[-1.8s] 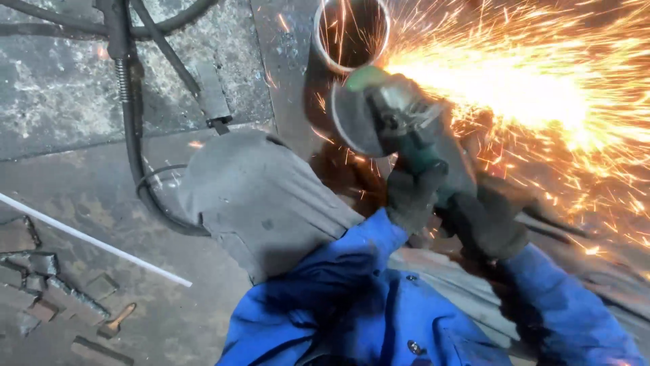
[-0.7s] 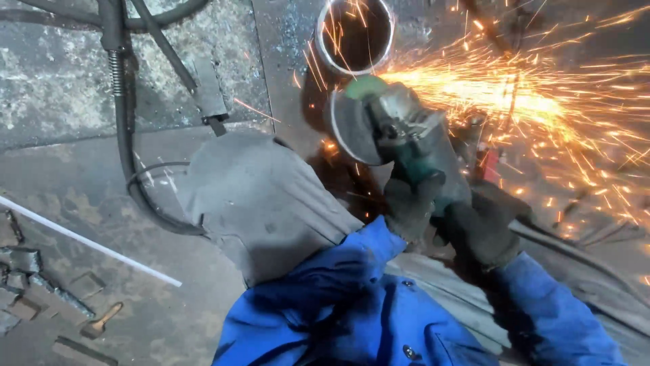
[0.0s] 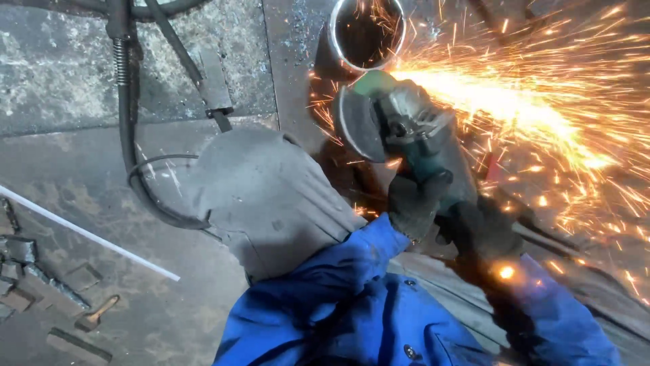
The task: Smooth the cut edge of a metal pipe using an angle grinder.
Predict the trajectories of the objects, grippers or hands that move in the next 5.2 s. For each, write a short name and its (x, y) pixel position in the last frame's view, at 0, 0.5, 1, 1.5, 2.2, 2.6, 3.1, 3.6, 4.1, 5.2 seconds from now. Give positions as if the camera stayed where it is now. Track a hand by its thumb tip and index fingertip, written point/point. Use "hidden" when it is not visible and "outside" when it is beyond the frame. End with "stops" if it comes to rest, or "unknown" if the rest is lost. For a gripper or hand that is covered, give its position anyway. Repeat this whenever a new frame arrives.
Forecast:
green angle grinder: (418, 134) (421, 130) (418, 134) (429, 123) (428, 126) (428, 123) (431, 125) (430, 126) (423, 125) (429, 127)
left hand: (443, 179)/(433, 161) (456, 163)/(436, 151) (445, 164)/(431, 153) (413, 228)/(409, 228) (449, 152)/(445, 140) (446, 150)/(446, 145) (449, 153)/(447, 144) (450, 154)/(448, 146) (441, 154)/(440, 142) (446, 161)/(447, 150)
right hand: (468, 203)/(460, 194) (463, 200)/(452, 204) (447, 205)/(446, 203) (466, 204)/(454, 212) (456, 201)/(486, 152) (459, 197)/(485, 151) (460, 200)/(486, 157) (456, 197)/(484, 159) (448, 199)/(482, 154) (452, 203)/(487, 158)

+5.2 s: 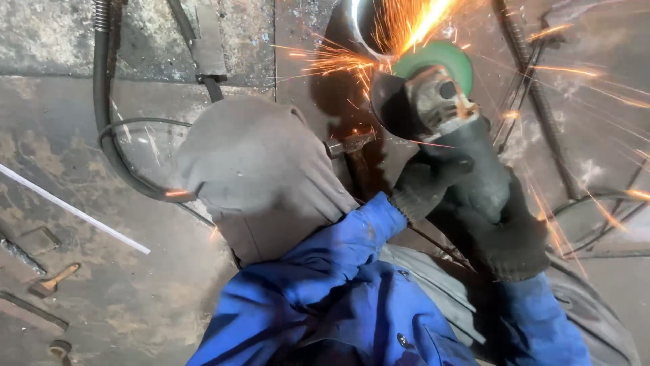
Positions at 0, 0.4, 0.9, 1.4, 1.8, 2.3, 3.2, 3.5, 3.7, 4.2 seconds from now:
green angle grinder: (451, 130) (451, 125) (450, 125) (427, 108) (420, 92) (636, 115) (532, 111) (507, 114) (504, 104) (495, 107)
short metal pipe: (378, 26) (378, 26) (378, 26) (378, 26) (378, 26) (384, 17) (405, 12) (378, 37) stops
left hand: (464, 168)/(465, 156) (466, 164)/(465, 149) (466, 166)/(462, 155) (443, 139)/(445, 138) (439, 125)/(434, 124) (393, 41)/(358, 53) outside/(433, 32) (515, 136)/(478, 141) (516, 132)/(500, 140) (516, 141)/(497, 151)
right hand: (462, 213)/(506, 171) (461, 209)/(506, 167) (468, 217)/(505, 168) (449, 203)/(489, 148) (444, 205)/(482, 142) (570, 213)/(586, 198) (535, 218)/(533, 184) (516, 212)/(511, 194) (507, 210)/(500, 201) (505, 210)/(500, 201)

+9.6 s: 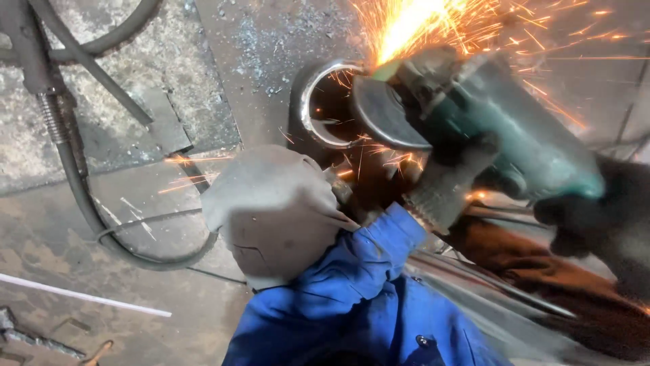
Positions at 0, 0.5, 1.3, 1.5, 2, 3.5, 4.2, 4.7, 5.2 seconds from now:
green angle grinder: (487, 112) (488, 102) (477, 116) (472, 116) (474, 128) (465, 118) (460, 123) stops
left hand: (490, 150)/(488, 134) (493, 145)/(493, 132) (487, 151)/(485, 143) (479, 155)/(479, 145) (479, 171)/(474, 165) (477, 156)/(471, 151) (474, 160)/(461, 164) (474, 162)/(461, 152) (468, 156)/(456, 148)

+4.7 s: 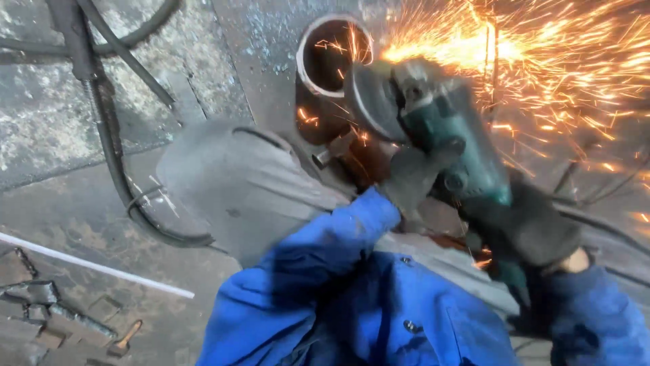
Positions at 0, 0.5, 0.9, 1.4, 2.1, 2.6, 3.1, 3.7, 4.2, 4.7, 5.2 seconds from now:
green angle grinder: (439, 120) (442, 120) (432, 120) (427, 129) (424, 137) (449, 113) (409, 122) (390, 123) (421, 113) (415, 115) (382, 115)
left hand: (457, 151)/(451, 147) (452, 146)/(447, 144) (445, 140)/(443, 137) (440, 156)/(444, 147) (438, 164)/(440, 153) (448, 141)/(456, 133) (415, 140)/(421, 142) (403, 138)/(409, 141) (438, 135)/(438, 135) (433, 137)/(434, 141) (404, 135)/(399, 134)
right hand: (475, 213)/(471, 199) (474, 207)/(476, 194) (464, 202)/(476, 203) (460, 221)/(463, 218) (457, 224)/(462, 224) (503, 204)/(505, 154) (475, 198)/(485, 136) (451, 192)/(461, 134) (484, 191)/(488, 143) (480, 185)/(488, 133) (451, 185)/(457, 126)

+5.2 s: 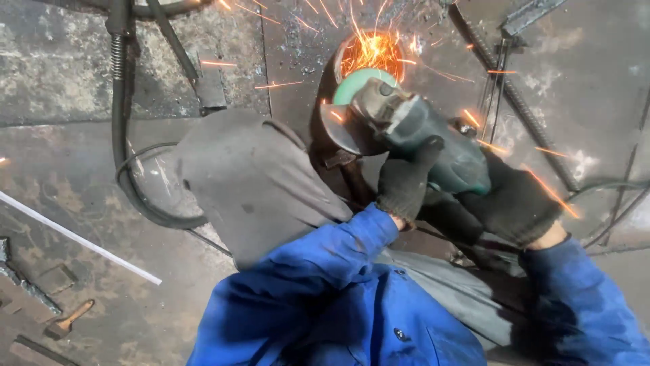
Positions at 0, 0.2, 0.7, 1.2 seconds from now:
green angle grinder: (411, 127) (398, 113) (436, 95) (457, 97)
left hand: (435, 146)/(422, 148) (425, 127)/(416, 130) (460, 114)/(454, 128) (468, 137)/(466, 121)
right hand: (462, 203)/(475, 152) (457, 186)/(464, 141) (480, 182)/(486, 146) (464, 194)/(499, 143)

